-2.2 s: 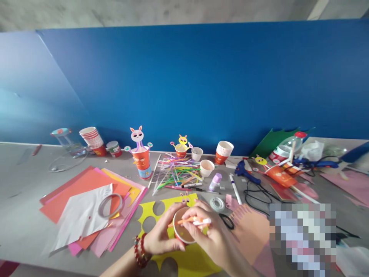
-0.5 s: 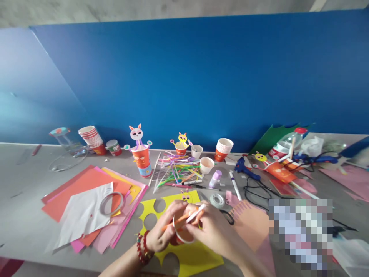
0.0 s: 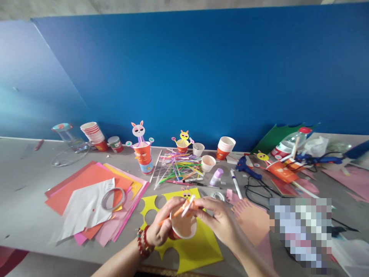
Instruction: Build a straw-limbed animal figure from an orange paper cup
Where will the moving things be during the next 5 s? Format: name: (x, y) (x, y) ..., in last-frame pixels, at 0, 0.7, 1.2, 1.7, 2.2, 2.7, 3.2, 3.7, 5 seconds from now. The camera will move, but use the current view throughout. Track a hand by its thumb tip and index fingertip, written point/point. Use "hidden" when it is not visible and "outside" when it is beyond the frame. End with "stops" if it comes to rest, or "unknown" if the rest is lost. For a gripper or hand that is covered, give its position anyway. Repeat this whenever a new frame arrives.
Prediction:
orange and white straw bundle: (186, 209) (181, 203) (182, 207) (183, 211) (184, 202) (183, 197) (183, 198) (181, 196) (187, 201)
left hand: (169, 223)/(182, 202) (172, 216)/(183, 200) (173, 215)/(185, 200) (173, 215)/(185, 199) (173, 213)/(183, 200) (171, 207)/(182, 195) (170, 206)/(178, 193) (171, 206)/(181, 194) (174, 205)/(185, 199)
right hand: (192, 210)/(189, 210) (190, 207)/(186, 207) (188, 212)/(183, 214) (187, 214)/(184, 219) (188, 217)/(185, 220) (185, 214)/(188, 217) (185, 210)/(185, 214) (186, 212)/(190, 215) (191, 218)/(192, 227)

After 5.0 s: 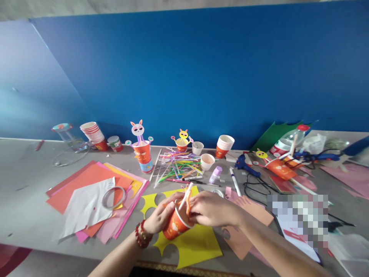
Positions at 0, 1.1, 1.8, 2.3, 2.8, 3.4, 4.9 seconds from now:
orange paper cup: (178, 222) (171, 217) (171, 220) (172, 219) (176, 219) (180, 219) hidden
orange and white straw bundle: (186, 199) (181, 189) (183, 191) (181, 190) (187, 191) (187, 194) (177, 193)
left hand: (173, 202)/(184, 196) (174, 191)/(187, 203) (174, 193)/(187, 213) (171, 191)/(186, 206) unknown
right hand: (190, 215)/(191, 224) (181, 206)/(184, 213) (185, 216)/(186, 222) (182, 211)/(181, 214) (188, 209)/(188, 209) (185, 196)/(184, 198) (193, 212)/(191, 215)

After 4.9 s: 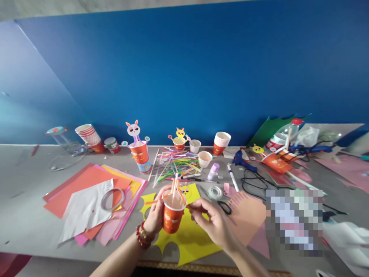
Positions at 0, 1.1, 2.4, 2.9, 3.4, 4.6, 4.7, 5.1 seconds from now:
orange and white straw bundle: (175, 192) (178, 195) (179, 199) (175, 196) (175, 193) (180, 203) stops
right hand: (191, 209)/(189, 212) (181, 198)/(188, 204) (180, 199)/(181, 202) (183, 193)/(182, 192) (192, 209)/(196, 221) (181, 200)/(183, 205) (181, 201)/(182, 205) (185, 209)/(182, 201)

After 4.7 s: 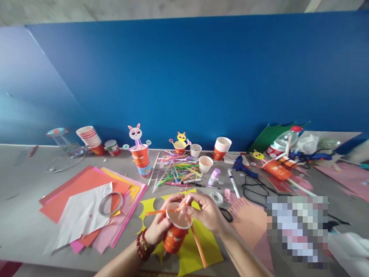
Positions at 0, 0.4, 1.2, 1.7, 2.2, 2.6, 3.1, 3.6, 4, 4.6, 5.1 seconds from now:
orange paper cup: (177, 229) (177, 226) (177, 226) (177, 226) (176, 225) (177, 225) (178, 224) (178, 223) (178, 223) (179, 213) (181, 206)
orange and white straw bundle: (181, 209) (183, 209) (184, 212) (183, 210) (182, 207) (182, 205) (182, 204) (181, 204) (181, 204) (180, 197) (180, 192)
right hand: (182, 207)/(183, 212) (186, 216)/(184, 207) (188, 221)/(181, 207) (187, 219)/(179, 203) (185, 217)/(182, 204) (185, 217)/(183, 204) (179, 209)/(178, 208) (177, 207)/(178, 209) (181, 204)/(180, 203) (211, 247)/(190, 195) (180, 225)/(178, 200)

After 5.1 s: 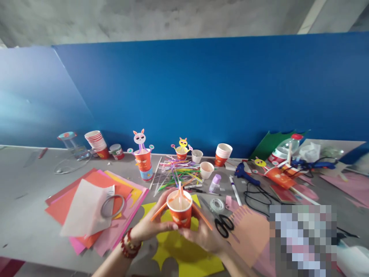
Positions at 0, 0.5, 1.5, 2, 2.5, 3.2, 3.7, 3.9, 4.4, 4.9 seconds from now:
orange and white straw bundle: (180, 196) (175, 196) (177, 194) (179, 194) (178, 191) (178, 192) (180, 194) (179, 190) (185, 187) (183, 190)
left hand: (175, 224)/(176, 192) (177, 196)/(176, 192) (179, 188)/(178, 193) (182, 186)/(182, 190) (181, 183)/(185, 187) (185, 190)/(189, 189) (189, 195)/(190, 192) (182, 187)/(189, 190) (172, 203)/(175, 181) (166, 203)/(168, 201)

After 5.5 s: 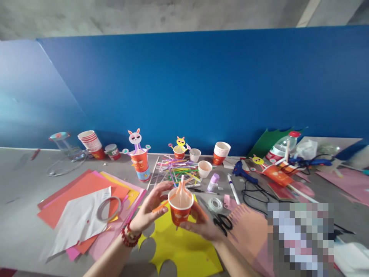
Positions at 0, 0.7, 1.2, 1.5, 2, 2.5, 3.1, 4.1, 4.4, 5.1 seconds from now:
orange paper cup: (180, 207) (171, 207) (176, 214) (184, 228) (183, 228) (182, 229) (180, 227) (184, 249) (170, 210) (143, 194)
orange and white straw bundle: (182, 190) (173, 191) (179, 199) (190, 211) (191, 210) (189, 209) (192, 208) (212, 192) (211, 191) (200, 191)
left hand: (167, 207)/(171, 188) (170, 215)/(175, 194) (175, 227)/(178, 199) (183, 247)/(188, 215) (183, 244)/(191, 218) (182, 241)/(190, 218) (183, 242)/(190, 221) (181, 270)/(191, 236) (168, 226)/(171, 197) (148, 198)/(139, 184)
right hand: (182, 225)/(179, 197) (182, 218)/(183, 208) (198, 208)/(190, 201) (189, 209)/(187, 212) (189, 207)/(187, 212) (188, 209)/(186, 212) (192, 204)/(190, 206) (221, 185)/(219, 188) (221, 185)/(220, 188) (205, 191)/(206, 191)

